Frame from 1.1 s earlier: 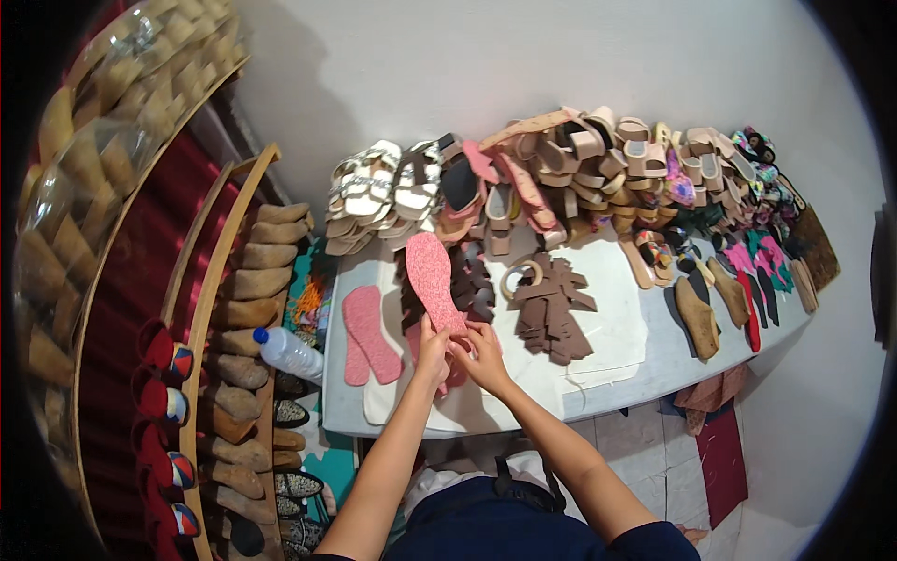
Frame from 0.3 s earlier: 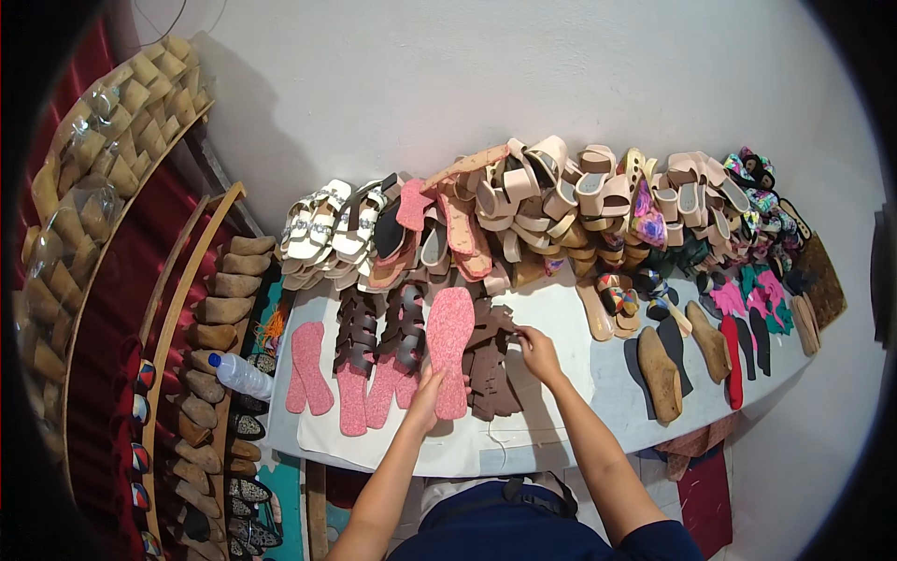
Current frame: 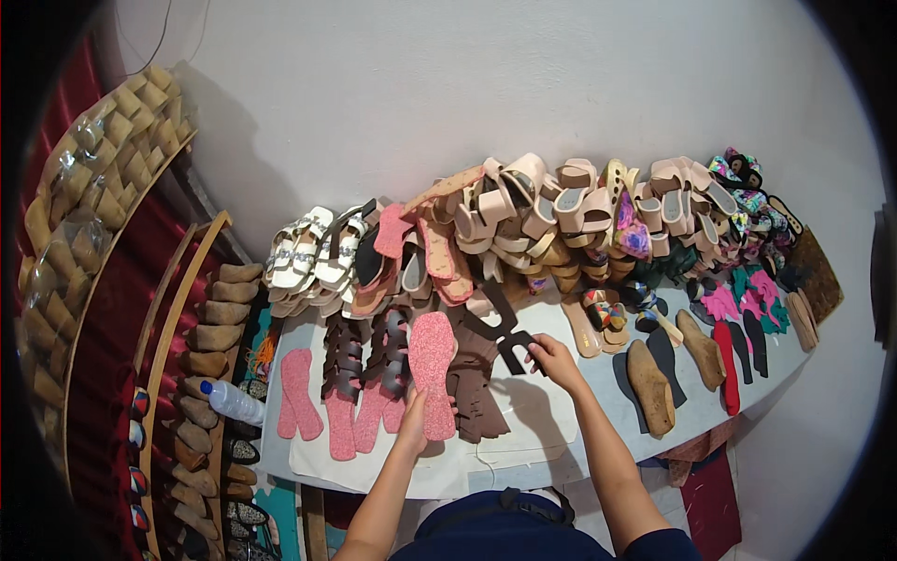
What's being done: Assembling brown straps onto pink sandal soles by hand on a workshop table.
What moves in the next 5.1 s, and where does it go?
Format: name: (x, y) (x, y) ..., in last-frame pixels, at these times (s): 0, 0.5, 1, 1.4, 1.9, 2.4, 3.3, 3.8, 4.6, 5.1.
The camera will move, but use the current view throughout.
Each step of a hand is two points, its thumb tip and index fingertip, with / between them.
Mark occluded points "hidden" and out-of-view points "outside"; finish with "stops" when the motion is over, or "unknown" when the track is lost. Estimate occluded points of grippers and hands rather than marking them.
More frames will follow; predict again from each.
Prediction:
pink speckled sandal sole: (433, 374) (470, 389) (470, 388) (490, 396) (496, 391) (476, 383) (481, 387) (480, 386) (487, 391) (494, 393)
brown H-shaped sandal strap: (505, 339) (483, 362) (489, 364) (515, 374) (483, 348) (473, 352) (479, 360) (484, 359) (486, 369) (495, 369)
left hand: (424, 388)/(435, 385) (449, 395)/(477, 400) (463, 400)/(472, 397) (477, 407)/(489, 408) (479, 409)/(493, 402) (477, 402)/(475, 386) (450, 384)/(487, 386) (449, 382)/(488, 384) (459, 383)/(493, 393) (466, 385)/(497, 394)
right hand: (531, 347)/(525, 347) (514, 353)/(507, 354) (509, 370)/(518, 372) (519, 329)/(524, 331) (532, 319)/(535, 317) (523, 361)/(529, 362) (522, 350)/(516, 332) (526, 347)/(520, 332) (514, 362)/(510, 342) (512, 369)/(512, 346)

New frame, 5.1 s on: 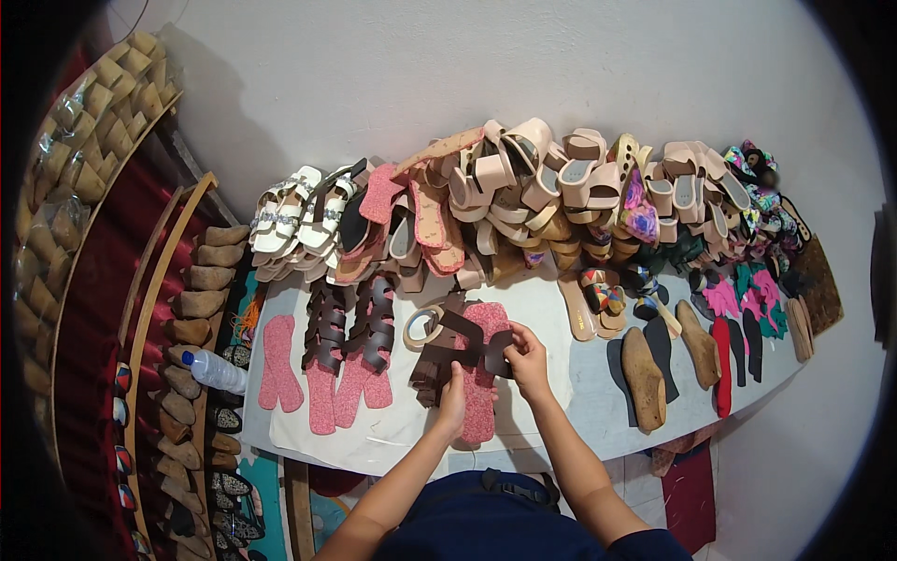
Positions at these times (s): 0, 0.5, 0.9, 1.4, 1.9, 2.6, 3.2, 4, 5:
pink speckled sandal sole: (481, 373) (487, 373) (496, 380) (496, 382) (491, 377) (473, 389) stops
brown H-shaped sandal strap: (484, 349) (494, 351) (504, 356) (497, 358) (505, 347) (542, 357) (541, 351) (536, 352) (539, 341)
left hand: (452, 363)/(484, 374) (460, 366)/(486, 370) (401, 338)/(410, 326) (448, 352)/(447, 344) (449, 355)/(459, 342) (466, 358)/(477, 353) (466, 358)/(479, 354) (468, 362)/(482, 362) (454, 359)/(461, 352)
right hand: (502, 349)/(504, 324) (514, 349)/(532, 314) (518, 350)/(531, 314) (518, 351)/(525, 318) (514, 344)/(512, 327) (508, 348)/(498, 348) (511, 343)/(505, 343) stops

